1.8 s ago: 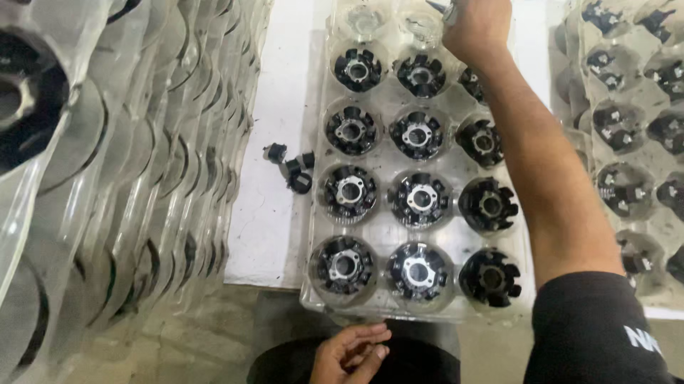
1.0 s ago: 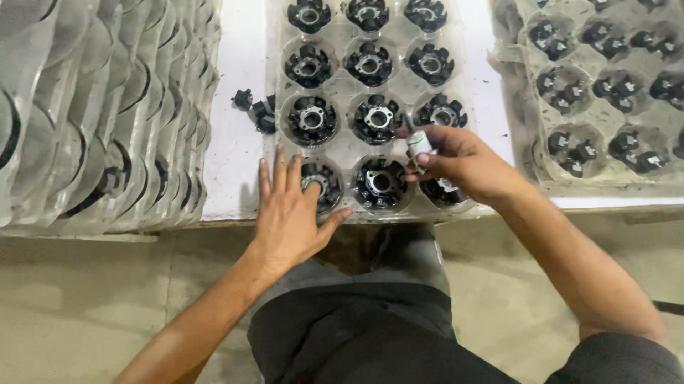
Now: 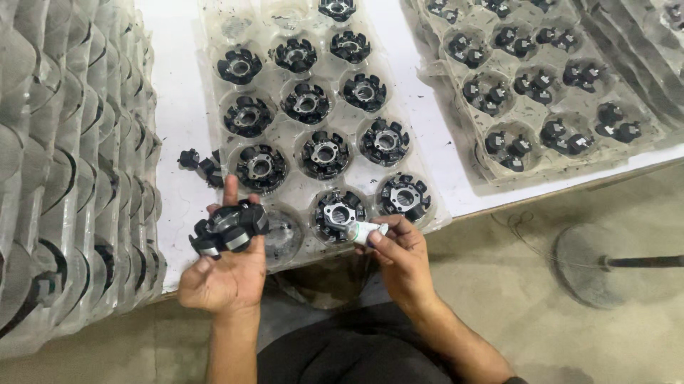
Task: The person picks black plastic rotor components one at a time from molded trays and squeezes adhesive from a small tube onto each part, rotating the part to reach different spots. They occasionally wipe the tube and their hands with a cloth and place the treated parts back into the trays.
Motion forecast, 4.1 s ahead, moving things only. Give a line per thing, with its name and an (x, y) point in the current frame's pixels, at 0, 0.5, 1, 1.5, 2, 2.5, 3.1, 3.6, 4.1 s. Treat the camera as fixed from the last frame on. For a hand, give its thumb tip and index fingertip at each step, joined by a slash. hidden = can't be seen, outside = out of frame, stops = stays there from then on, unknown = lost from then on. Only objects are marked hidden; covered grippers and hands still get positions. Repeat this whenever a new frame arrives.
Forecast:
small adhesive tube: (363, 233) (357, 242) (369, 285) (360, 285) (360, 284) (365, 281) (356, 275) (390, 244) (396, 228)
black rotor with metal hub: (229, 228) (245, 232) (285, 272) (281, 268) (273, 265) (279, 266) (284, 259) (274, 239) (259, 236)
left hand: (206, 263)/(216, 210) (193, 229)/(232, 193) (260, 294)/(286, 250) (262, 283)/(281, 245) (253, 280)/(272, 239) (232, 271)/(261, 235) (244, 256)/(276, 230) (262, 226)/(271, 208) (278, 186)/(258, 177)
right hand: (376, 236)/(374, 223) (368, 245)/(377, 230) (379, 286)/(398, 286) (381, 295)/(381, 290) (384, 294)/(378, 289) (374, 284)/(385, 288) (376, 282)/(376, 277) (401, 246)/(419, 245) (412, 231)/(419, 219)

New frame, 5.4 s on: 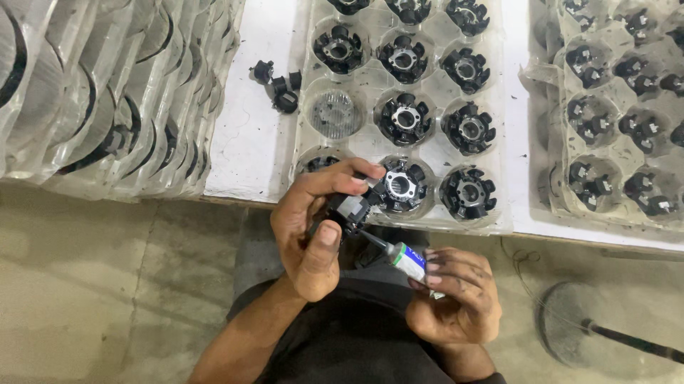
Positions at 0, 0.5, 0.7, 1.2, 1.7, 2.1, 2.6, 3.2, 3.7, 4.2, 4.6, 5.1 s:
small adhesive tube: (409, 261) (407, 261) (407, 260) (409, 255) (408, 250) (405, 247) (453, 244) (497, 234) (448, 228) (413, 264) (405, 258) (405, 257)
black rotor with metal hub: (351, 209) (356, 211) (354, 208) (335, 204) (339, 203) (340, 200) (345, 107) (334, 111) stops
black rotor with metal hub: (405, 118) (405, 118) (405, 118) (405, 118) (405, 118) (405, 118) (405, 118) (421, 126) (337, 148) (350, 204) (356, 202) (350, 196)
left hand: (336, 222)/(354, 190) (346, 222)/(362, 190) (341, 219)/(360, 188) (287, 199)/(322, 164) (297, 190)/(334, 166) (301, 179)/(339, 162) (339, 74)/(345, 70) (435, 142)/(415, 121) (316, 168)/(325, 101) (337, 213)/(357, 184) (343, 207)/(366, 186) (334, 202)/(351, 182)
right hand: (418, 268)/(437, 276) (417, 280)/(434, 274) (417, 281)/(434, 275) (420, 275)/(432, 271) (413, 266)/(430, 266) (413, 267)/(426, 262) (458, 251)/(484, 257) (512, 247)/(530, 245) (460, 235)/(470, 224) (425, 273)/(442, 277) (417, 274)/(426, 271) (417, 272)/(428, 271)

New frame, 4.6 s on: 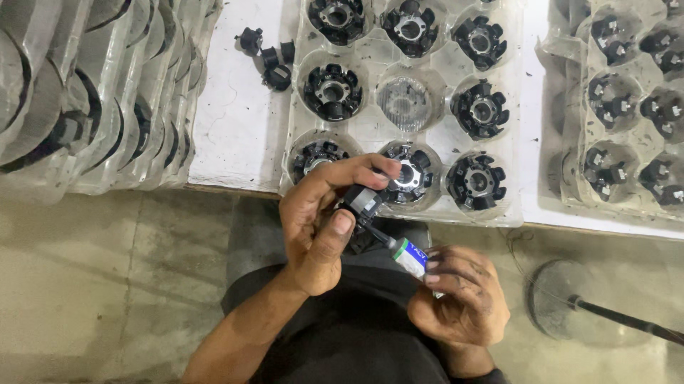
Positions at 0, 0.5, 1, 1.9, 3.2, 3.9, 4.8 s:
small adhesive tube: (410, 259) (411, 259) (418, 258) (502, 246) (483, 224) (420, 249) (421, 246)
black rotor with metal hub: (360, 207) (353, 198) (338, 205) (377, 100) (412, 102) stops
black rotor with metal hub: (405, 174) (405, 174) (405, 174) (405, 174) (399, 201) (374, 197) (377, 190)
left hand: (347, 216)/(372, 186) (336, 207)/(355, 181) (290, 194)/(330, 163) (344, 69)/(375, 65) (402, 236)/(393, 196) (340, 202)/(387, 166) (348, 185)/(388, 159)
right hand: (423, 276)/(435, 276) (424, 275)/(436, 276) (424, 263)/(447, 272) (501, 258)/(530, 266) (489, 239)/(513, 234) (435, 254)/(455, 271) (433, 265)/(447, 264)

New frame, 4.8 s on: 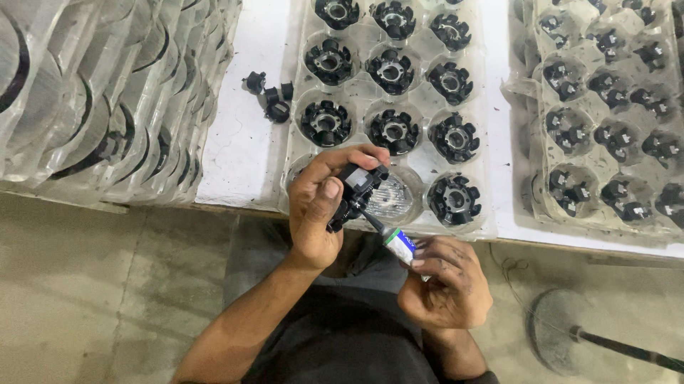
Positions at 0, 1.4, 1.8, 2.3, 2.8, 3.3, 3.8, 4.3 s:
small adhesive tube: (401, 246) (471, 254) (521, 262) (542, 260) (498, 216) (438, 200) (421, 234) (407, 263)
black rotor with metal hub: (357, 190) (381, 172) (387, 179) (392, 187) stops
black rotor with metal hub: (454, 199) (454, 199) (454, 199) (464, 207) (455, 248) (432, 245) (347, 184) (360, 205)
left hand: (333, 184)/(367, 167) (353, 143)/(384, 135) (421, 195)/(432, 174) (471, 236)/(457, 208) (470, 291)/(445, 207) (455, 283)/(446, 217) (306, 160)/(356, 141) (326, 205)/(369, 184)
right hand: (413, 265)/(423, 259) (474, 256)/(501, 270) (525, 270)/(545, 290) (550, 270)/(568, 282) (511, 229)/(516, 217) (446, 222)/(451, 200) (424, 244)/(446, 248) (419, 268)/(433, 277)

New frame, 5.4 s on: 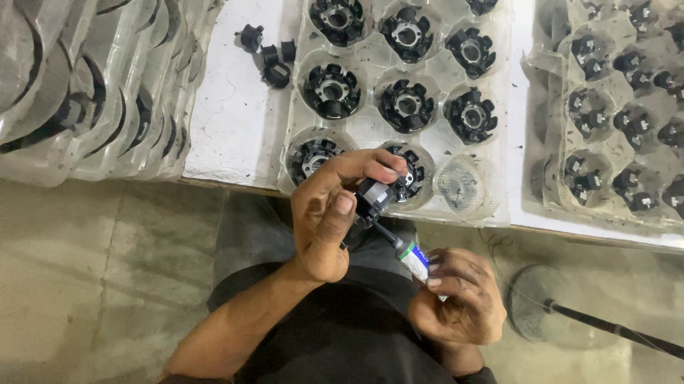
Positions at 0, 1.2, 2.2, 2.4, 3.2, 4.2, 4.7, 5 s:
small adhesive tube: (415, 261) (423, 259) (568, 278) (563, 276) (440, 246) (413, 269) stops
black rotor with metal hub: (370, 201) (360, 204) (465, 188) stops
black rotor with metal hub: (471, 115) (471, 115) (471, 115) (471, 115) (337, 158) (376, 216) (373, 212) (355, 206)
left hand: (345, 197)/(381, 181) (321, 181)/(360, 169) (489, 150)/(483, 143) (516, 147)/(485, 110) (317, 185)/(340, 113) (374, 230)/(393, 198) (354, 220)/(381, 188) (305, 189)/(349, 164)
right hand: (416, 278)/(435, 279) (439, 259)/(456, 275) (576, 289)/(589, 308) (574, 287)/(589, 302) (443, 253)/(467, 258) (433, 282)/(442, 282) (431, 276)/(444, 285) (427, 272)/(447, 279)

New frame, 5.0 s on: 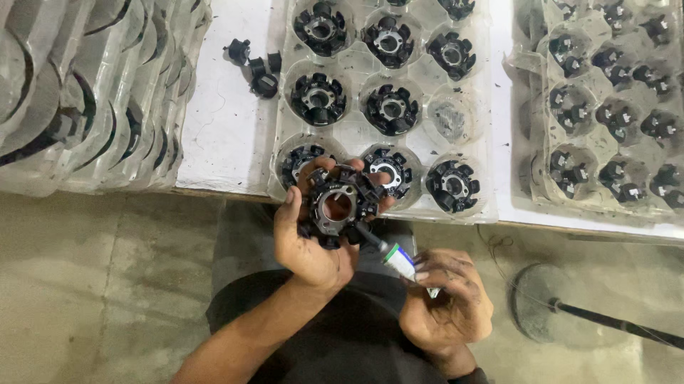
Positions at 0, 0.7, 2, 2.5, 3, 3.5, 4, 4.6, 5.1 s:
small adhesive tube: (401, 261) (406, 260) (482, 253) (459, 244) (452, 238) (434, 235) (422, 262) stops
black rotor with metal hub: (338, 205) (342, 209) (463, 119) (456, 118) stops
black rotor with metal hub: (320, 29) (320, 29) (320, 29) (320, 29) (357, 33) (349, 156) (383, 214) (382, 210) (361, 208)
left hand: (289, 191)/(331, 165) (297, 187)/(342, 173) (462, 98)/(466, 95) (343, 40)/(316, 30) (375, 52)/(353, 33) (325, 161)/(350, 102) (369, 218)/(396, 185) (369, 210)/(395, 183) (322, 197)/(354, 164)
right hand: (415, 268)/(432, 272) (423, 267)/(435, 274) (483, 258)/(506, 267) (461, 253)/(482, 258) (459, 252)/(481, 249) (439, 241)/(459, 244) (437, 266)/(451, 271) (438, 271)/(449, 271) (436, 274)/(449, 275)

